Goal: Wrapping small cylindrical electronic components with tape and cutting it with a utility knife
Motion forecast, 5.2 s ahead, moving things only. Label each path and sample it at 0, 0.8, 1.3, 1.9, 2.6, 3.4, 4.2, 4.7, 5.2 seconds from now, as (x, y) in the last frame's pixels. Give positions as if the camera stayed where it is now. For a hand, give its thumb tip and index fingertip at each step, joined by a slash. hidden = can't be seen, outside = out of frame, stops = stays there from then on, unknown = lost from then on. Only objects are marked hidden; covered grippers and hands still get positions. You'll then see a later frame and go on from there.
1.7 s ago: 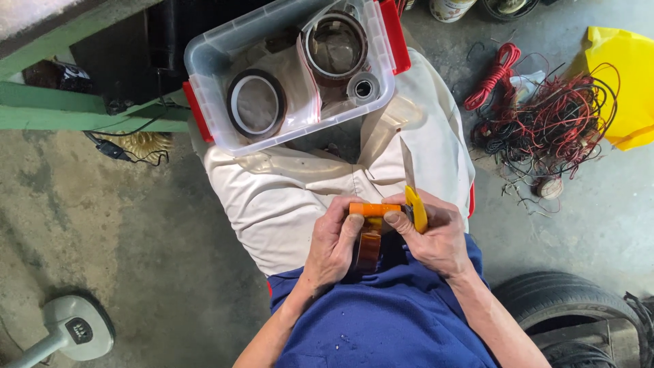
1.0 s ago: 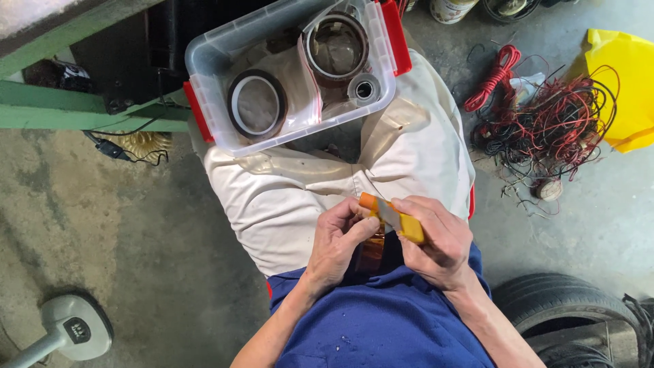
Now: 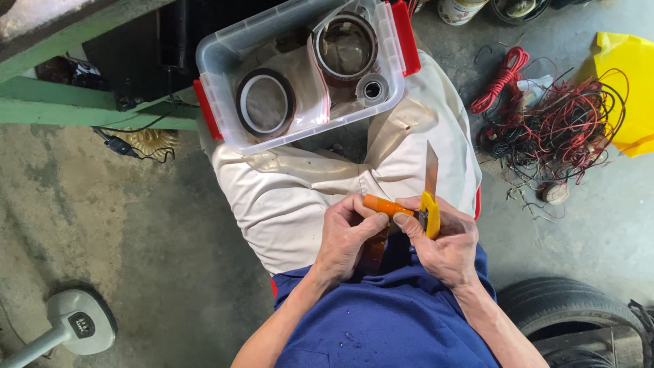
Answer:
yellow utility knife: (431, 204) (435, 194) (422, 194) (424, 187) (424, 193) (422, 188) (423, 206) (425, 194) (425, 189)
left hand: (389, 217)/(373, 223) (390, 218)/(384, 198) (386, 217)/(377, 200) (383, 217)/(376, 201) (385, 220)/(378, 193) (380, 218)/(377, 191) (388, 222)/(386, 192) (385, 216)/(388, 191) (388, 211)/(395, 189)

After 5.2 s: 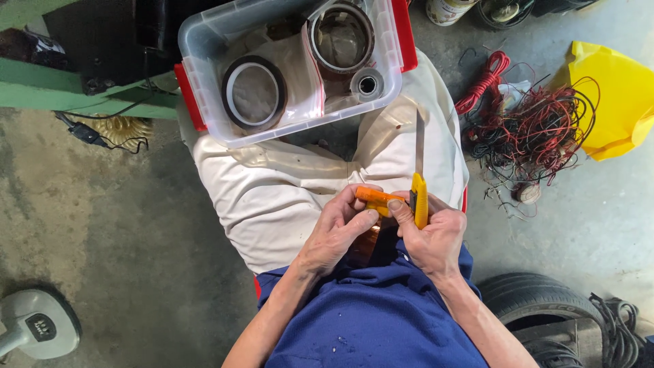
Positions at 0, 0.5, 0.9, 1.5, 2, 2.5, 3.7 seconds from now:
yellow utility knife: (419, 189) (416, 189) (415, 194) (434, 242) (428, 263) (425, 255) (406, 181)
left hand: (383, 211)/(390, 188) (373, 211)/(383, 191) (376, 211)/(382, 193) (356, 194)/(374, 190) (364, 201)/(379, 193) (369, 205)/(385, 198) (355, 189)/(378, 184)
right hand: (391, 199)/(396, 198) (389, 198)/(394, 200) (389, 200)/(397, 196) (449, 266)/(433, 232) (444, 288)/(430, 251) (437, 280)/(428, 242) (384, 205)/(385, 195)

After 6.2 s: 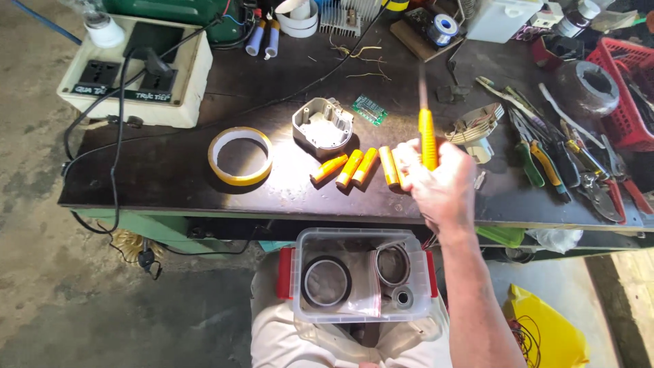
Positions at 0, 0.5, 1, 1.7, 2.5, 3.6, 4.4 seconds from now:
yellow utility knife: (426, 128) (396, 162) (514, 285) outside hidden hidden hidden
orange cylindrical battery cell: hidden hidden (478, 306) outside outside outside (367, 360)
right hand: (405, 150)/(413, 147) (395, 190)/(389, 128) (505, 337)/(471, 291) outside unknown

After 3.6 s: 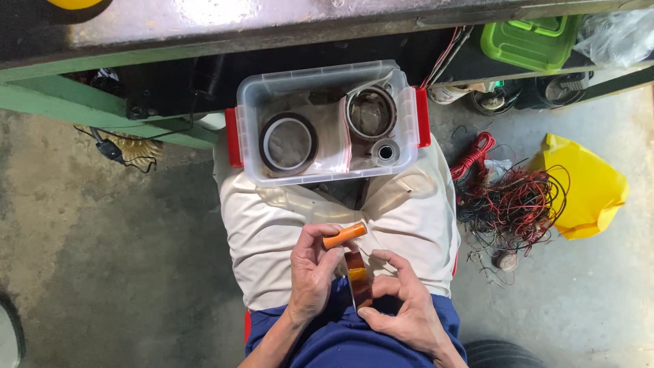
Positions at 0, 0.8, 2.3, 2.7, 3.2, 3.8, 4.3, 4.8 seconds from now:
orange cylindrical battery cell: (344, 235) (324, 222) (366, 300) (367, 301) (365, 295) (363, 292) (362, 288) (365, 287)
amber tape roll: (358, 280) (358, 273) (367, 264) stops
left hand: (341, 250)/(336, 236) (320, 223)/(324, 216) (378, 298)/(363, 300) stops
right hand: (358, 312)/(373, 255) (360, 301)/(378, 245) (384, 289)/(383, 268) (385, 289)/(387, 273) (385, 288)/(391, 272) (390, 277)/(385, 276) (390, 277)/(394, 266) (387, 277)/(395, 284)

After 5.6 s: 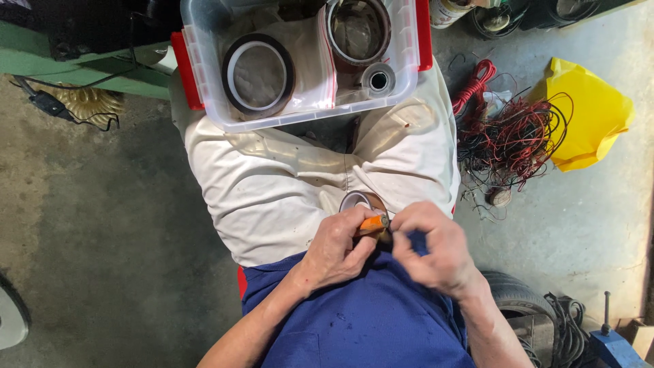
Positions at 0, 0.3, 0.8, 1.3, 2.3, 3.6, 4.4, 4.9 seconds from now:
orange cylindrical battery cell: (372, 224) (350, 215) (328, 228) (325, 205) (344, 194) (327, 185) (337, 191) (336, 190)
amber tape roll: (363, 211) (363, 210) (356, 213) (360, 234) (356, 241) (356, 237) (357, 258) (363, 251)
left hand: (376, 235)/(379, 220) (362, 224)/(368, 218) (351, 235)/(349, 236) (340, 225)/(343, 196) (337, 211)/(337, 186) (319, 189)/(322, 176) (330, 197)/(331, 191) (329, 194)/(330, 183)
right hand: (394, 239)/(402, 236) (367, 250)/(377, 209) (355, 231)/(354, 220) (366, 211)/(354, 212) (349, 202)/(349, 219) (337, 225)/(339, 212) (351, 219)/(355, 231) (353, 208)/(357, 218)

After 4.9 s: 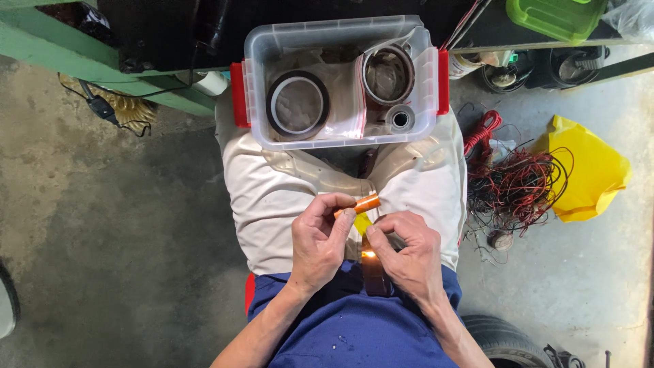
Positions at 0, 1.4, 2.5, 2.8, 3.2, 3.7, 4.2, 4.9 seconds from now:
orange cylindrical battery cell: (358, 208) (363, 212) (385, 216) stops
amber tape roll: (376, 268) (370, 268) (384, 245) (378, 250) (379, 254) (375, 260) (375, 252) (376, 250)
left hand: (352, 210)/(353, 201) (357, 214)/(360, 203) (382, 231)/(382, 200) (384, 227)/(383, 206) (391, 232)/(392, 213) (392, 233)/(388, 212) (390, 224)/(388, 211) (391, 230)/(389, 211)
right hand: (370, 226)/(374, 236) (367, 220)/(373, 226) (395, 226)/(397, 210) (393, 224)/(396, 212) (397, 225)/(401, 215) (395, 225)/(402, 214) (395, 224)/(402, 213) (391, 228)/(395, 210)

